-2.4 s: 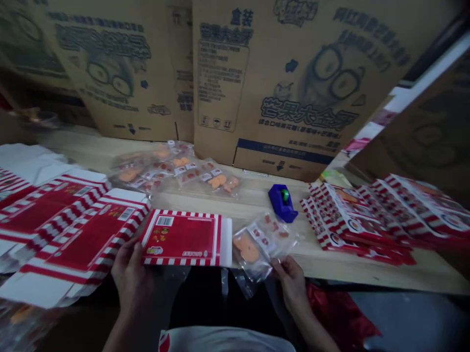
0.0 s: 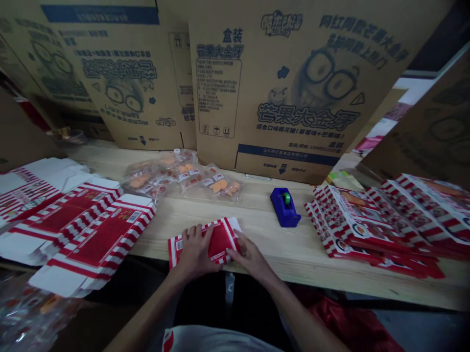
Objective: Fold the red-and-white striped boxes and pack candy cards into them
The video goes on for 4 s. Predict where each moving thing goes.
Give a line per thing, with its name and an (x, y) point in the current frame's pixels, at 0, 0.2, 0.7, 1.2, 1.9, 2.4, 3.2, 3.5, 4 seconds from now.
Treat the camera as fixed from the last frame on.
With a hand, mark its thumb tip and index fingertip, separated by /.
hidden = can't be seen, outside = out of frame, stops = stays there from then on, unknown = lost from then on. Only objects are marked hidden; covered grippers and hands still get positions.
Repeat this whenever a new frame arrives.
red-and-white striped box: (206, 243) (213, 245) (239, 307) (239, 309) (239, 315) (239, 316) (240, 315) (244, 308) (243, 311)
left hand: (219, 262)/(211, 224) (226, 259)/(205, 222) (229, 281)/(227, 255) (228, 263)/(225, 253) (229, 263)/(230, 264) (229, 267)/(232, 265) (234, 269)/(232, 263) (234, 265)/(230, 266) (235, 262)/(230, 265)
right hand: (237, 244)/(238, 231) (242, 247)/(254, 243) (259, 275)/(257, 257) (255, 266)/(253, 260) (253, 261)/(258, 268) (257, 271)/(257, 272) (261, 270)/(257, 266) (297, 214)/(297, 214) (300, 223)/(298, 226)

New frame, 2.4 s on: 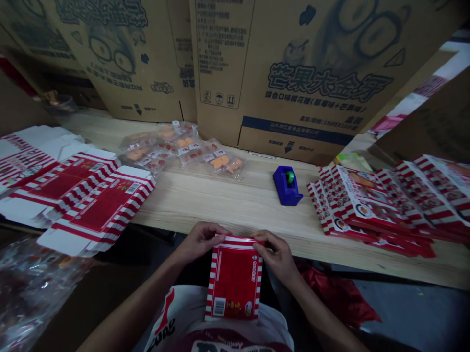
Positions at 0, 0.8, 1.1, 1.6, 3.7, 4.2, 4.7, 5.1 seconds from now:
red-and-white striped box: (235, 279) (234, 278) (237, 272) (235, 274) (382, 176) (374, 189) stops
red-and-white striped box: (101, 208) (101, 208) (101, 208) (101, 208) (101, 208) (173, 220) (232, 230) (237, 236)
right hand: (254, 242)/(254, 243) (258, 241)/(255, 237) (300, 191)/(299, 192) (301, 201)/(299, 204) (409, 204)/(415, 195) (304, 216)/(304, 208) (248, 230)/(242, 217) (255, 222)/(250, 218)

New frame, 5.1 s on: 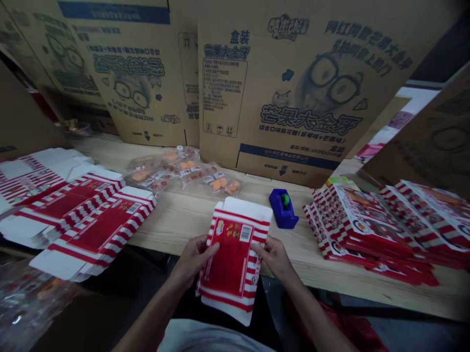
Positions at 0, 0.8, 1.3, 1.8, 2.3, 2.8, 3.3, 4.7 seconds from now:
red-and-white striped box: (234, 259) (228, 287) (226, 290) (229, 290) (226, 290) (229, 291) (225, 297) (209, 294)
left hand: (222, 248)/(224, 252) (218, 251)/(221, 240) (221, 243)/(219, 241) (228, 236)/(220, 248) (223, 243)/(222, 249) (224, 243)/(224, 248) (225, 251)/(225, 248) (240, 244)/(237, 245)
right hand: (251, 244)/(246, 240) (253, 252)/(250, 244) (252, 250)/(249, 248) (242, 246)/(239, 236) (246, 247)/(244, 252) (248, 247)/(250, 251) (270, 241)/(269, 232) (237, 252)/(247, 255)

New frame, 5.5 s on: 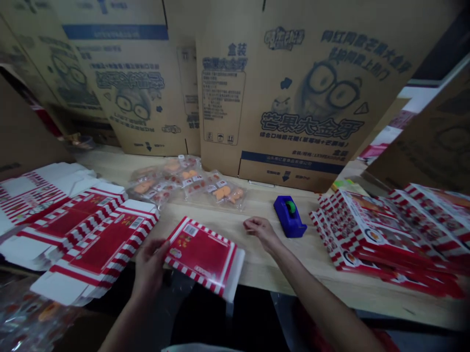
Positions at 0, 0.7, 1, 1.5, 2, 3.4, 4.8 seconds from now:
red-and-white striped box: (203, 256) (199, 251) (196, 261) (203, 255) (211, 258) (242, 324) (241, 326)
candy card in clear wrapper: (223, 192) (216, 199) (212, 202) (267, 255) (254, 254) hidden hidden
left hand: (171, 239)/(167, 241) (200, 286)/(214, 235) (197, 293)/(209, 240) (208, 277)/(213, 234) (217, 288)/(224, 239) (229, 270)/(222, 276) (231, 271)/(229, 278)

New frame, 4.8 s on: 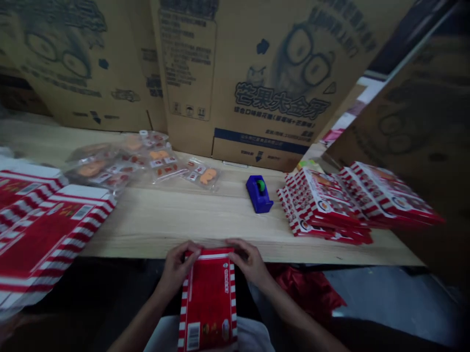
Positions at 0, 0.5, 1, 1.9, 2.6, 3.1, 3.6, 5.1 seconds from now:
red-and-white striped box: (209, 298) (216, 290) (215, 292) (222, 309) (305, 243) (368, 193) (331, 197) (331, 197)
red-and-white striped box: (44, 240) (44, 240) (44, 240) (44, 240) hidden hidden (82, 220) (220, 243)
left hand: (202, 250)/(200, 256) (209, 248)/(208, 252) (210, 249)/(207, 251) (225, 259)/(222, 261) unknown
right hand: (233, 249)/(230, 240) (266, 195)/(265, 200) (266, 209)/(265, 211) (226, 271)/(228, 253) unknown

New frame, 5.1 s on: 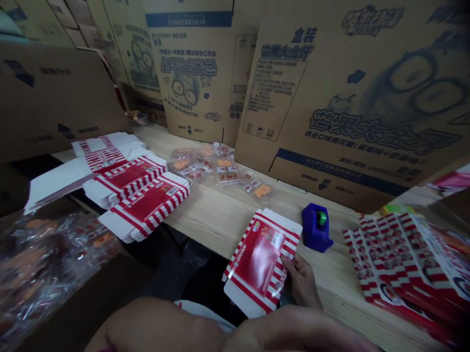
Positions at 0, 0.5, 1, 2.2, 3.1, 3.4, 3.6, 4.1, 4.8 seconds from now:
red-and-white striped box: (263, 260) (260, 261) (265, 249) (251, 294) (246, 304) (247, 301) (251, 302) (249, 280) (246, 272)
right hand: (280, 256)/(279, 249) (278, 257)/(277, 250) (279, 257)/(277, 249) (278, 260)/(274, 255) (267, 261)/(269, 255) (270, 256)/(271, 259) (269, 266)/(269, 268) (328, 230)/(323, 235) (330, 247)/(322, 252)

